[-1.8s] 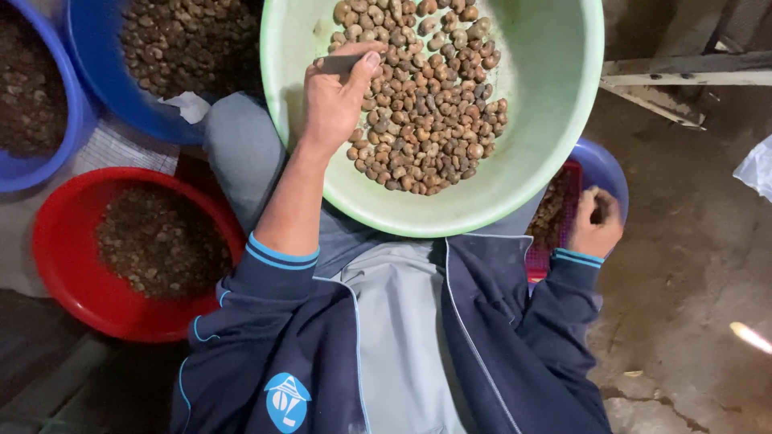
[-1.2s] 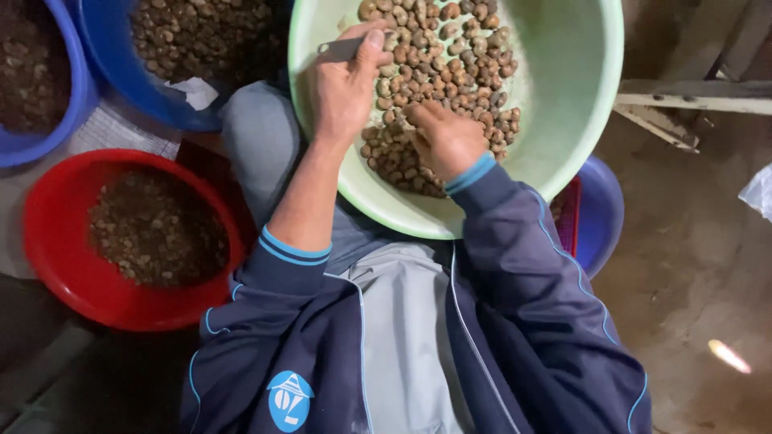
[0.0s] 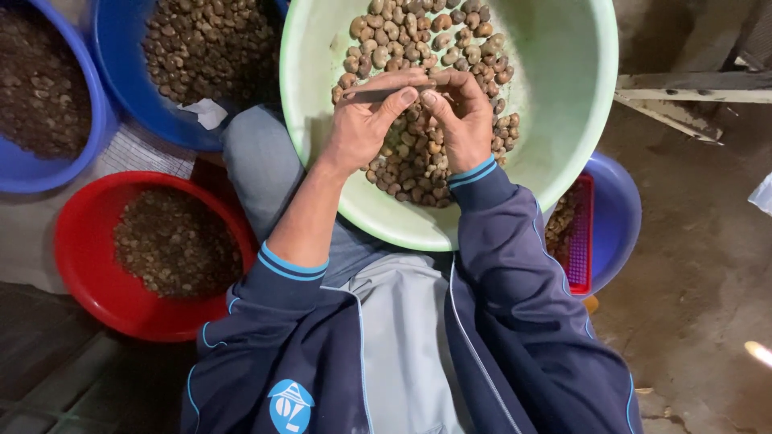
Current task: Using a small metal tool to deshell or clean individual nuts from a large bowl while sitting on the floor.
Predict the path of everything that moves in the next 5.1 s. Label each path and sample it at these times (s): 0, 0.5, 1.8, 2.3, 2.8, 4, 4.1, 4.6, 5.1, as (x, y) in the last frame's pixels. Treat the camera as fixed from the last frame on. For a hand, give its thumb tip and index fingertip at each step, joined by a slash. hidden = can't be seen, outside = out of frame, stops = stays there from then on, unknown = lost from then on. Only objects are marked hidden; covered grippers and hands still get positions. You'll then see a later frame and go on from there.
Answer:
small flat metal knife: (381, 94) (379, 92) (379, 92) (349, 75) (313, 68) (309, 59) (319, 61) (366, 87) (374, 91)
brown cashew nut: hidden hidden hidden hidden hidden hidden (380, 72) (411, 81) (416, 86)
left hand: (414, 95)/(425, 82) (411, 93)/(422, 81) (409, 92)/(419, 77) (379, 70)/(385, 54) (338, 59)/(347, 41) (334, 44)/(338, 28) (346, 51)/(353, 34) (395, 82)/(405, 68) (398, 91)/(408, 80)
right hand: (427, 98)/(435, 78) (430, 99)/(441, 83) (434, 97)/(434, 90) (579, 159)/(587, 146) (607, 190)/(618, 188) (375, 80)/(373, 54) (384, 78)/(379, 56) (420, 99)/(426, 67) (413, 96)/(426, 72)

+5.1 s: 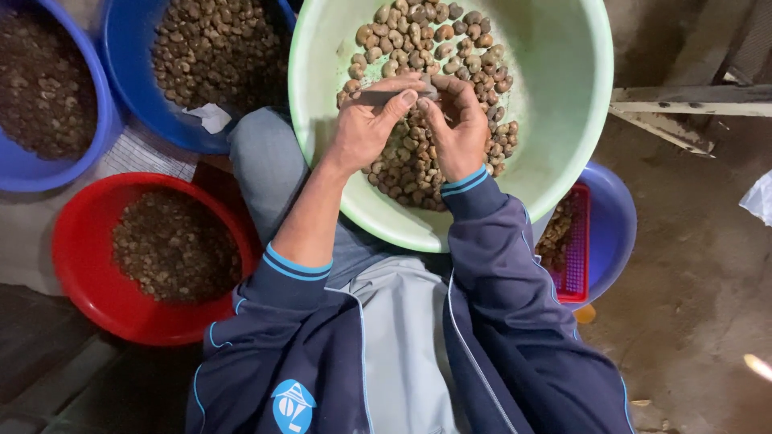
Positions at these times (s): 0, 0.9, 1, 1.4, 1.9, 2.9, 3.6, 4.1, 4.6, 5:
small flat metal knife: (386, 98) (381, 99) (378, 98) (384, 100) (354, 79) (323, 67) (373, 88) (381, 99) stops
brown cashew nut: (426, 94) (431, 90) (432, 89) (437, 90) (621, 158) hidden hidden hidden hidden hidden
brown cashew nut: hidden hidden hidden hidden hidden hidden (419, 77) (423, 99) stops
left hand: (410, 98)/(419, 88) (414, 100)/(424, 86) (413, 99)/(420, 79) (417, 104)/(429, 89) (380, 73)/(384, 57) (349, 58)/(350, 35) (404, 85)/(412, 64) (410, 101)/(421, 88) (412, 102)/(422, 89) (412, 99)/(424, 83)
right hand: (423, 104)/(436, 81) (439, 100)/(427, 89) (442, 100)/(428, 92) (448, 99)/(437, 103) (612, 167)/(622, 157) (381, 77)/(382, 71) (432, 86)/(426, 67) (426, 106)/(432, 78) (422, 112)/(436, 81) (420, 114)/(437, 93)

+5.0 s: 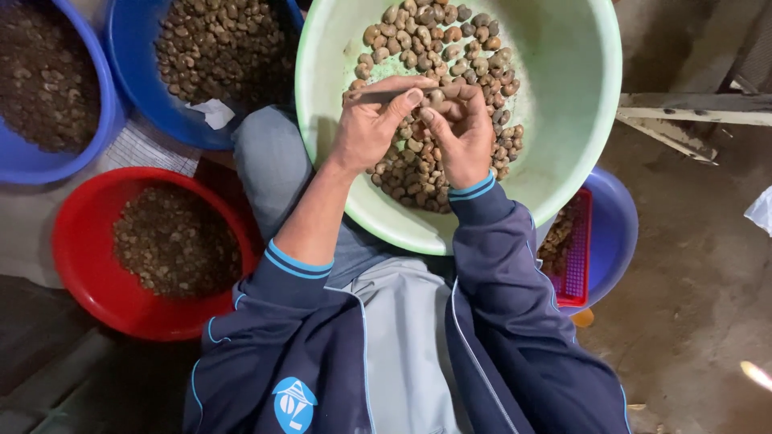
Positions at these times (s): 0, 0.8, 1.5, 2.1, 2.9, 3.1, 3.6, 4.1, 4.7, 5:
small flat metal knife: (387, 95) (389, 106) (392, 107) (386, 99) (345, 73) (332, 74) (326, 73) (357, 75) (383, 100) (386, 101)
left hand: (421, 100)/(433, 84) (424, 107)/(433, 90) (424, 107)/(434, 87) (419, 100)/(427, 84) (372, 67)/(375, 48) (360, 61)/(364, 43) (352, 59)/(359, 42) (385, 69)/(392, 52) (415, 99)/(427, 84) (417, 101)/(427, 86)
right hand: (427, 115)/(445, 94) (438, 111)/(453, 88) (450, 101)/(438, 76) (448, 107)/(446, 81) (615, 200)/(640, 190) (578, 152)/(601, 136) (417, 53)/(411, 27) (434, 80)/(436, 63) (436, 99)/(443, 73) (432, 103)/(444, 73)

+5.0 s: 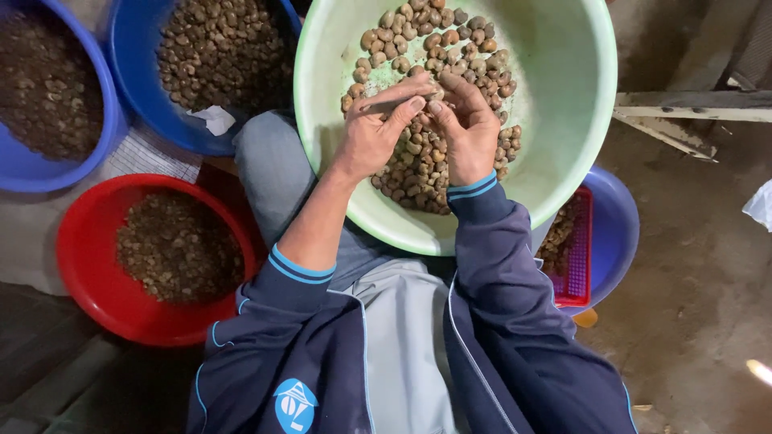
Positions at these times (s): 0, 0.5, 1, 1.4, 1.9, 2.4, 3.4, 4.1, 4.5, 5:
small flat metal knife: (388, 106) (381, 99) (380, 99) (382, 100) (381, 98) (384, 102) (385, 103) (363, 83) (348, 82) (339, 78)
brown cashew nut: (434, 94) (429, 99) (428, 99) (428, 102) (429, 103) (429, 103) (444, 103) (574, 213) hidden hidden
left hand: (420, 106)/(429, 91) (412, 98)/(423, 83) (411, 95)/(421, 81) (412, 100)/(423, 90) (411, 101)/(422, 86) (415, 102)/(425, 89) (419, 103)/(432, 92) (390, 80)/(397, 66) (373, 73)/(380, 57) (365, 68)/(374, 51)
right hand: (435, 108)/(446, 78) (427, 109)/(437, 87) (428, 112)/(434, 90) (428, 111)/(433, 93) (427, 111)/(438, 99) (428, 113)/(433, 105) (451, 113)/(437, 104) (621, 229)/(594, 234) (471, 133)/(473, 118) (394, 111)/(384, 97)

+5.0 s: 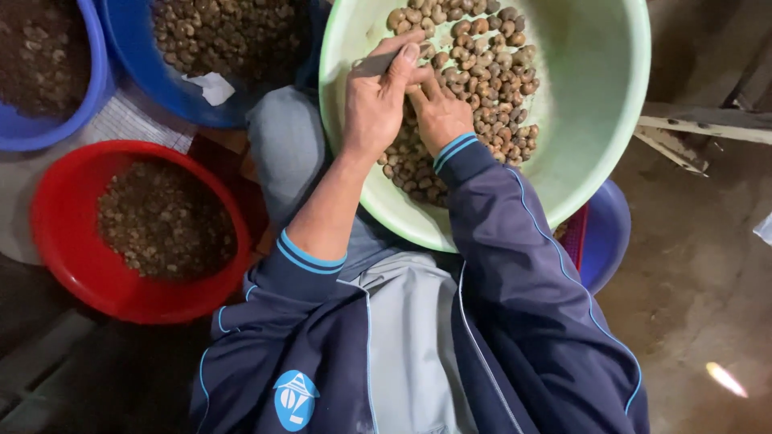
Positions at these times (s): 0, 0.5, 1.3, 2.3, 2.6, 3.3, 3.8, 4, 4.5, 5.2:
small flat metal knife: (382, 63) (422, 90) (432, 95) (431, 99) (433, 101) (438, 105) (439, 112) (436, 110) (410, 69) (397, 68)
brown cashew nut: hidden (472, 84) (482, 94) (477, 99) (479, 97) (489, 98) (482, 110) (481, 111) (644, 181) hidden
left hand: (413, 55)/(423, 37) (459, 89)/(470, 76) (470, 96)/(479, 83) (467, 103)/(478, 84) (469, 103)/(479, 83) (472, 112)/(483, 99) (477, 120)/(489, 107) (473, 118)/(485, 104) (446, 76)/(453, 57) (432, 71)/(439, 50)
right hand: (419, 102)/(411, 86) (477, 94)/(465, 73) (489, 104)/(479, 93) (478, 114)/(484, 98) (479, 115)/(489, 101) (470, 114)/(491, 83) (473, 124)/(484, 88) (470, 124)/(481, 88) (623, 188)/(663, 167) (600, 171)/(623, 150)

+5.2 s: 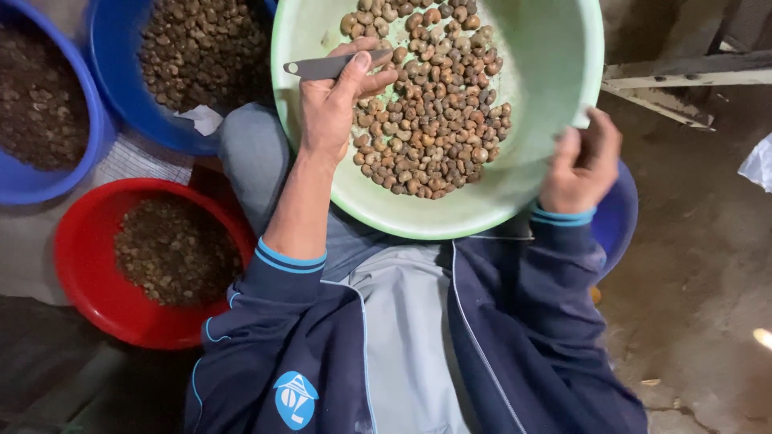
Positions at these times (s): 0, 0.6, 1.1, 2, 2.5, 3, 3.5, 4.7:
small flat metal knife: (333, 66) (329, 67) (350, 76) (370, 90) (372, 97) (370, 92) (372, 93) (373, 100)
brown cashew nut: hidden hidden (405, 67) (417, 85) (419, 93) (416, 93) (423, 89) (414, 87)
left hand: (366, 63)/(371, 42) (360, 64)/(369, 47) (381, 70)/(391, 53) (402, 91)/(411, 74) (408, 103)/(418, 89) (404, 95)/(413, 82) (409, 96)/(416, 79) (413, 98)/(421, 83)
right hand: (565, 135)/(582, 109) (391, 77)/(389, 68) (409, 77)/(412, 59) (416, 97)/(421, 64) (415, 101)/(418, 66) (407, 107)/(413, 69) (415, 104)/(422, 65) (411, 98)/(406, 71)

